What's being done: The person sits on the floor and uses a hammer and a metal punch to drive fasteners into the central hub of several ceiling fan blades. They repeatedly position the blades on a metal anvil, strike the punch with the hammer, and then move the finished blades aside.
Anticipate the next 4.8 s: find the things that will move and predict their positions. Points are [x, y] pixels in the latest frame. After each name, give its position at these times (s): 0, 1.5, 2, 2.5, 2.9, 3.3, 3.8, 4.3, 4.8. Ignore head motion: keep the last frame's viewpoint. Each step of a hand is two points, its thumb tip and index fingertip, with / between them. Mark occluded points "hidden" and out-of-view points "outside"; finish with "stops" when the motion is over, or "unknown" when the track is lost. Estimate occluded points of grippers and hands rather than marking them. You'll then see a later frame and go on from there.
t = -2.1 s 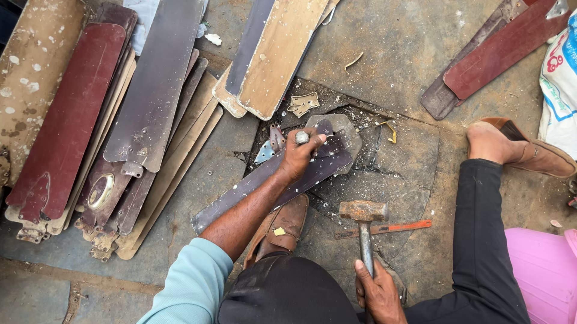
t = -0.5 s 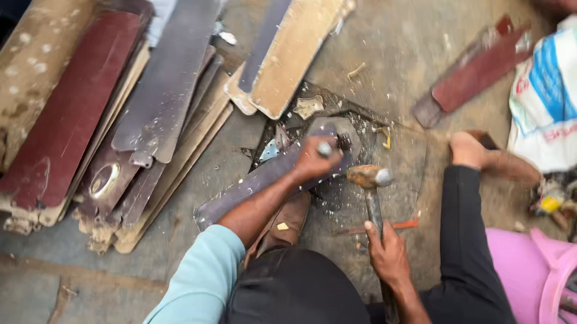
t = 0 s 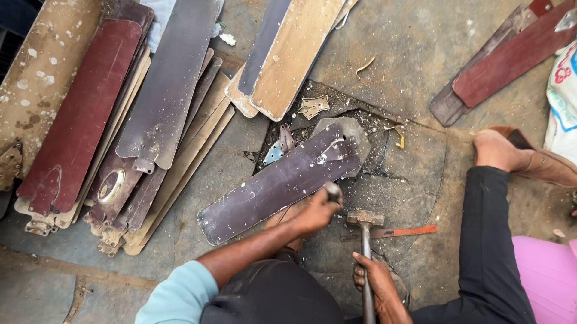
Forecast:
steel punch: [333, 192] [343, 217] stops
dark purple fan blade: [278, 185] [290, 188] [282, 179] [280, 174] [278, 180] [266, 179] [261, 166] [306, 155] [555, 61]
purple metal blade bracket: [337, 150] [354, 165] [354, 213] [351, 203] [344, 190] [333, 203] [286, 168] stops
left hand: [339, 208]/[341, 201] [311, 164]/[324, 134] [308, 201]/[309, 145] [266, 162]/[297, 166] [263, 163]/[290, 167] [249, 163]/[279, 162] [244, 146]/[284, 133] [290, 139]/[304, 145] [286, 155]/[294, 154]
right hand: [356, 254]/[361, 261] [352, 156]/[357, 160] [368, 217]/[369, 219] [366, 211]/[371, 206] [359, 197]/[362, 196] [350, 200]/[350, 197] [313, 202]/[315, 193] [303, 214]/[301, 202] [524, 124]/[517, 128]

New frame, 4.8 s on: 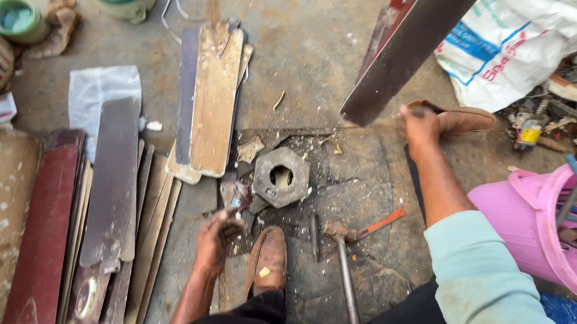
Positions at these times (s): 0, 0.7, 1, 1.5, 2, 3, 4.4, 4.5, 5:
dark purple fan blade: [410, 50] [373, 77] [379, 64] [396, 40] [383, 102] stops
left hand: [223, 214]/[235, 209] [265, 228]/[267, 222] [264, 245]/[265, 241] [258, 247]/[258, 245] [244, 216]/[244, 209] [267, 201]/[261, 198] [270, 203]/[263, 202] [270, 205]/[263, 204] [261, 205]/[262, 200]
right hand: [411, 106]/[410, 109] [358, 161]/[365, 156] [335, 114]/[333, 123] [374, 113]/[369, 114] [372, 224]/[371, 214] [370, 243]/[370, 231] stops

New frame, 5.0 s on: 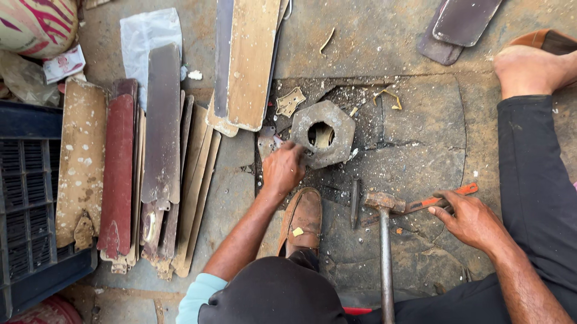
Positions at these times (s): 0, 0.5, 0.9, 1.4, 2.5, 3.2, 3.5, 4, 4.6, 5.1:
tan fan blade with bracket: [253, 57] [253, 57] [253, 57] [253, 57] [253, 57] [253, 57] [253, 57] [253, 32] [255, 81] [306, 185]
left hand: [301, 155]/[304, 149] [304, 153]/[304, 148] [304, 153]/[301, 151] [296, 163]/[303, 152] [304, 158]/[305, 153] [263, 141]/[252, 137] [253, 134]/[238, 122] [268, 103]/[234, 70] [254, 168]/[229, 132] [267, 249]/[268, 231]

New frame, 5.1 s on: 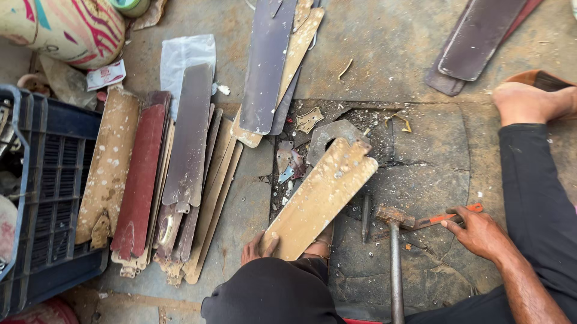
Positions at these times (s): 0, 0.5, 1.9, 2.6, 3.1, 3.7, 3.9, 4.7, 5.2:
steel punch: [366, 217] [366, 217] [353, 208] [308, 138] [299, 142] [260, 156] [273, 158] [294, 162] [302, 152]
tan fan blade with bracket: [317, 198] [312, 190] [305, 191] [301, 185] [294, 177] [306, 211] [306, 213] [298, 216] [295, 213]
left hand: [277, 258]/[279, 239] [273, 249]/[278, 233] [350, 221]/[357, 204] [314, 140]/[312, 131] [305, 143]/[303, 135] [266, 155]/[266, 150] [280, 160]/[280, 153] [301, 164]/[299, 154] [311, 154]/[309, 144]
right hand: [444, 223]/[451, 213] [444, 226]/[449, 216] [423, 229]/[426, 218] [356, 169]/[366, 156] [355, 166]/[363, 155] [368, 178]/[368, 173] [356, 176]/[361, 172] [345, 178]/[354, 179] [347, 174]/[356, 174]

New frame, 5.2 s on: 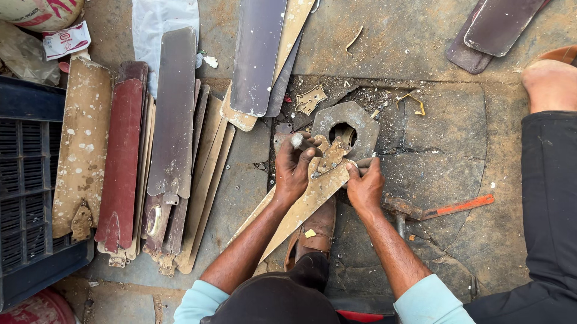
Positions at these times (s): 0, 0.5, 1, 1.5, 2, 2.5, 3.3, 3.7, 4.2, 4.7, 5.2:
metal-handled hammer: [401, 229] [401, 229] [401, 229] [401, 229] [405, 239] [411, 217] outside [391, 201] [365, 184] [401, 213] [390, 214]
steel punch: [300, 142] [305, 143] [312, 145] [310, 151] [314, 152] [330, 160] [342, 152] [346, 163] [321, 147] [296, 131] [298, 132]
left hand: [312, 149]/[309, 136] [317, 149]/[314, 139] [326, 151]/[326, 141] [336, 148]/[322, 160] [335, 143]/[321, 159] [351, 152]/[333, 164] [352, 152]/[341, 157] [359, 162]/[348, 162] [360, 161]/[357, 154] [318, 127]/[311, 137] [322, 127]/[314, 138]
right hand: [350, 165]/[358, 165] [351, 165]/[360, 166] [352, 164]/[361, 165] [352, 164]/[362, 166] [393, 230]/[411, 231] [394, 242]/[404, 232] [425, 183]/[428, 185] [400, 216]/[409, 220] [384, 197]/[399, 203] [412, 226]/[403, 244] [401, 228]/[392, 245]

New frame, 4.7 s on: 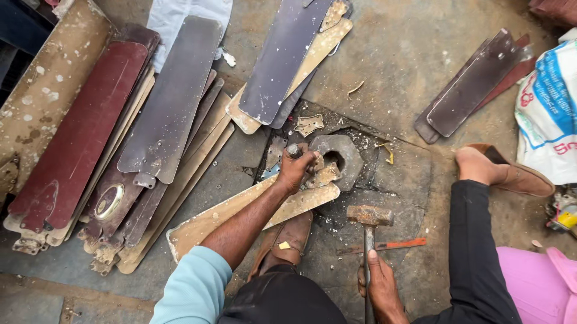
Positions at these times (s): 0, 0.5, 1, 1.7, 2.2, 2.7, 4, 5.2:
metal-handled hammer: [369, 238] [361, 238] [402, 226] [368, 232] [332, 255] [334, 251] [347, 214] [343, 205]
steel punch: [295, 150] [298, 152] [325, 168] [303, 164] [281, 172] [263, 162] [281, 169] [310, 160]
tan fan blade with bracket: [252, 212] [252, 212] [252, 212] [252, 212] [254, 213] [251, 194] [260, 205] [254, 207]
left hand: [314, 152]/[307, 159] [320, 154]/[312, 160] [337, 171]/[328, 175] [320, 163]/[316, 166] [289, 180]/[282, 171] [274, 165]/[267, 166] [288, 176]/[278, 174] [330, 159]/[320, 171]
right hand: [373, 251]/[361, 267] [365, 251]/[353, 267] [401, 255]/[389, 250] [371, 252]/[368, 272] [334, 263]/[335, 282] [335, 260]/[336, 280] [347, 228]/[348, 242] [340, 217]/[348, 226]

